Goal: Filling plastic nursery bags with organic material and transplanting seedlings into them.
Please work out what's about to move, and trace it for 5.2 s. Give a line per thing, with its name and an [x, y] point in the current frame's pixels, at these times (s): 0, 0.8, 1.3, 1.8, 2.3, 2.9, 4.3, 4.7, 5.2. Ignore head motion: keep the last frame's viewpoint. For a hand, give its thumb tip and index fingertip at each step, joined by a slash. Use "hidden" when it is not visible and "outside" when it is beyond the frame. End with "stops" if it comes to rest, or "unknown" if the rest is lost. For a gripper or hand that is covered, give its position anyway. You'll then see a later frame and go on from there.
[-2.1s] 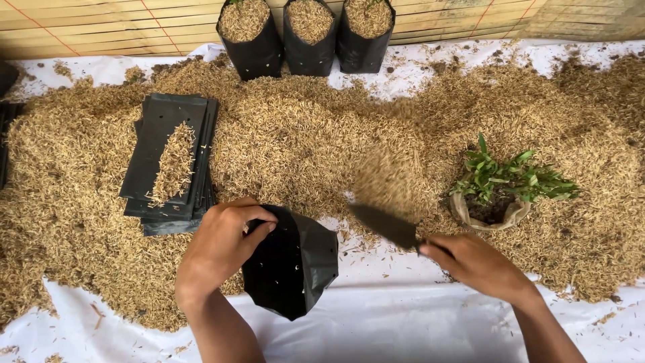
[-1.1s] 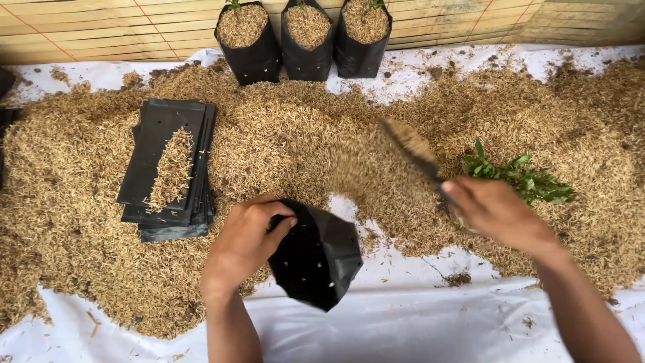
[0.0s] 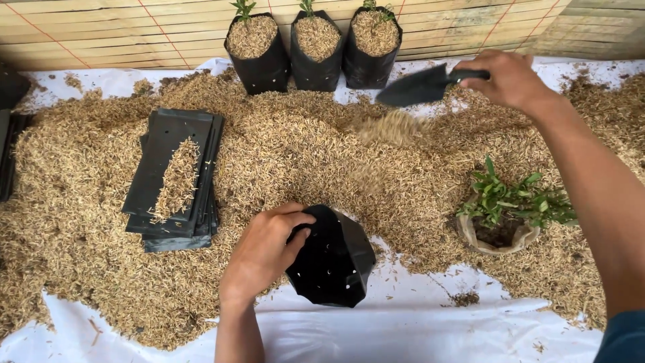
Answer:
dark garden trowel: [431, 84] [414, 104] [447, 103] [369, 192] [484, 45] [451, 86] [414, 161] [391, 178] [444, 196]
open black plastic nursery bag: [329, 255] [339, 249] [347, 233] stops
left hand: [301, 234]/[311, 220] [313, 228]/[321, 218] [305, 222]/[318, 203] [309, 219]/[313, 196] [305, 224]/[317, 202] [311, 223]/[323, 207] [307, 226]/[314, 196] [306, 236]/[316, 213] [314, 255]/[323, 224]
right hand: [465, 84]/[456, 74] [424, 111]/[427, 108] [465, 104]/[478, 126] [388, 198]/[400, 176] [519, 64]/[518, 73] [490, 95]/[480, 98] [452, 157]/[439, 153] [420, 167]/[435, 154] [418, 194]/[416, 172]

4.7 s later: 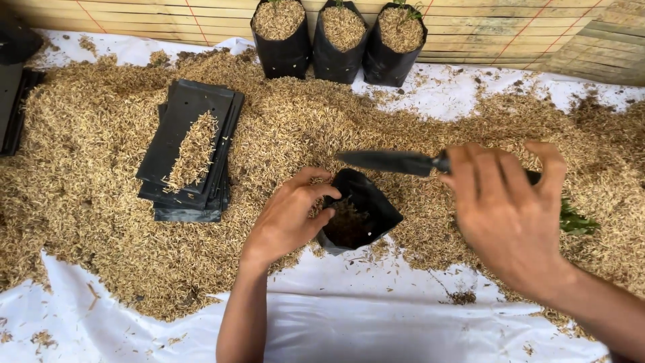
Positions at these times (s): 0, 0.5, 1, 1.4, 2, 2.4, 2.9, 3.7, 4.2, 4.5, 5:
dark garden trowel: [418, 163] [462, 188] [394, 220] [396, 216] [402, 215] [410, 225] [398, 235] [409, 228] [395, 225] [407, 229] [399, 227]
open black plastic nursery bag: [357, 212] [360, 213] [357, 219] [358, 220] [367, 224] [367, 228] [365, 229] [381, 238] [378, 239] [371, 228] [371, 229]
left hand: [322, 215]/[334, 194] [329, 234]/[339, 206] [340, 255]/[345, 207] [339, 259]/[340, 207] [351, 215]/[358, 206] [339, 232]/[336, 231] [338, 218]/[337, 213] [345, 222]/[345, 223] [357, 221]/[354, 217] [340, 223]/[332, 225] [340, 215]/[333, 223]
right hand: [448, 155]/[465, 143] [437, 184]/[437, 163] [390, 224]/[388, 214] [383, 213]/[382, 212] [399, 221]/[398, 211] [404, 225]/[401, 217] [397, 240]/[389, 235] [411, 235]/[406, 225] [397, 229]/[388, 219] [410, 237]/[402, 219] [397, 236]/[393, 211]

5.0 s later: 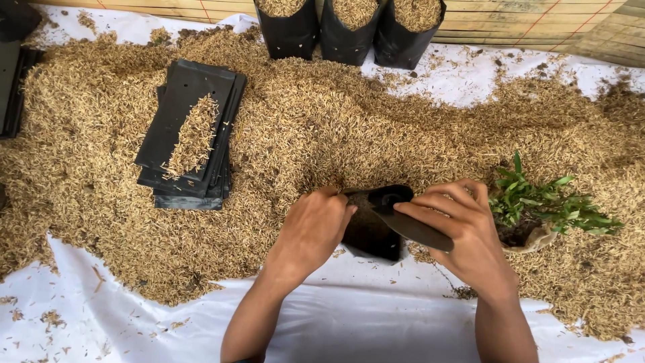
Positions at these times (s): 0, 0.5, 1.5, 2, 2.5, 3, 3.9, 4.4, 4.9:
dark garden trowel: [405, 224] [405, 234] [406, 252] [403, 231] [391, 235] [383, 230] [501, 155] [492, 141] [467, 133]
open black plastic nursery bag: [375, 224] [370, 218] [378, 226] [373, 226] [365, 220] [362, 219] [368, 218] stops
left hand: [344, 208]/[335, 216] [340, 207]/[335, 213] [351, 212]/[354, 207] [356, 213]/[352, 213] [347, 210]/[344, 201] [340, 207]/[342, 190] [332, 209]/[332, 192] stops
right hand: [402, 232]/[399, 206] [409, 245]/[404, 222] [405, 260]/[395, 239] [407, 243]/[403, 220] [387, 253]/[383, 222] [377, 229]/[374, 217] [540, 160]/[540, 144] [511, 142]/[506, 128] [489, 141]/[480, 127]

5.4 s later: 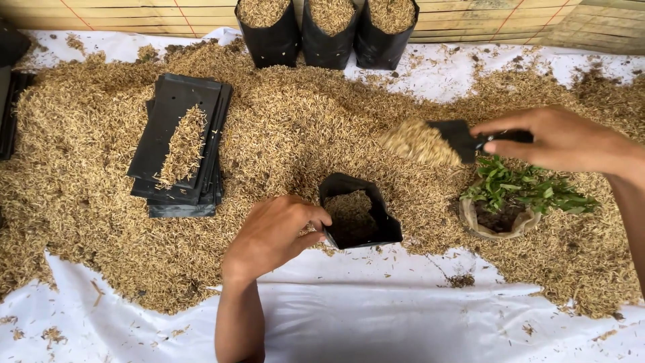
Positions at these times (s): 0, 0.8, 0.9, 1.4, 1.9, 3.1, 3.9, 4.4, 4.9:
dark garden trowel: [459, 141] [441, 138] [511, 139] [417, 213] [392, 220] [383, 208] [392, 210] [388, 210] [394, 225]
left hand: [317, 234]/[326, 219] [329, 209]/[333, 202] [334, 209]/[333, 198] [335, 209]/[338, 196] [336, 214]/[340, 190] [330, 227]/[334, 192] [326, 245]/[339, 181] [322, 244]/[339, 181] [364, 231]/[370, 189]
right hand: [500, 147]/[474, 130] [443, 176]/[446, 153] [465, 173]/[484, 137] [413, 210]/[412, 206] [390, 222]/[389, 218] [382, 208]/[378, 203] [389, 212]/[387, 206] [383, 209]/[377, 201] [383, 216]/[377, 210]

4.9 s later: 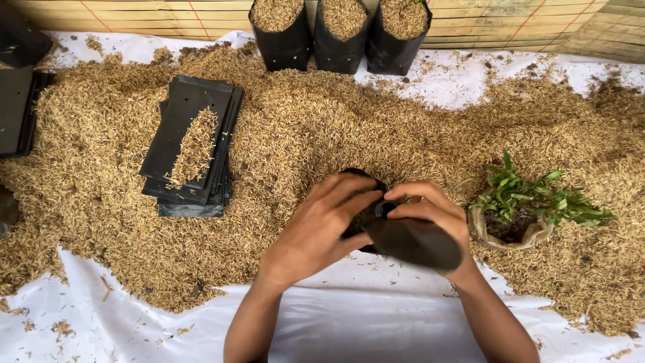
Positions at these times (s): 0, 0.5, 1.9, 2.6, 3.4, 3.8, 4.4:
dark garden trowel: [401, 234] [432, 204] [288, 63] [360, 89] [365, 88] [395, 95] [378, 80]
left hand: [370, 238]/[377, 196] [390, 227]/[388, 204] [264, 65]/[260, 63] [338, 93]/[329, 82] [348, 90]/[332, 86] [360, 96]/[370, 85] [356, 86]/[349, 79]
right hand: [389, 224]/[384, 218] [390, 216]/[387, 188] [378, 237]/[365, 210] [377, 240]/[366, 210] [378, 248]/[365, 217] stops

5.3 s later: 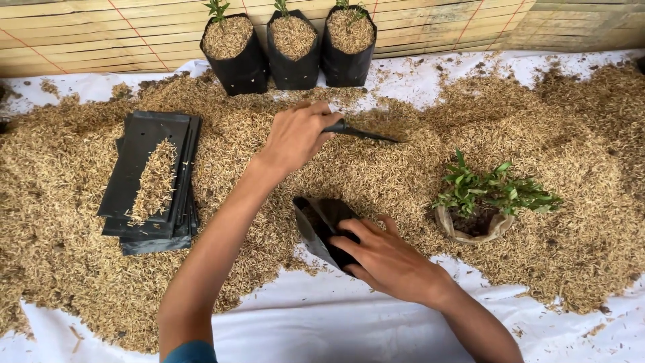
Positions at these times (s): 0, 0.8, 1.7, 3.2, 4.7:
dark garden trowel: [353, 132] [425, 133] [398, 109] [365, 145] [345, 105]
open black plastic nursery bag: [328, 234] [339, 244] [337, 236] [331, 230] [335, 236]
left hand: [322, 129]/[332, 113] [358, 195]/[361, 169] [313, 259]/[315, 256] [301, 256]/[306, 253] [307, 256]/[298, 258]
right hand: [352, 267]/[336, 241] [400, 151]/[388, 140] [421, 117]/[419, 116] [375, 132]/[391, 107] [376, 107]/[362, 92]

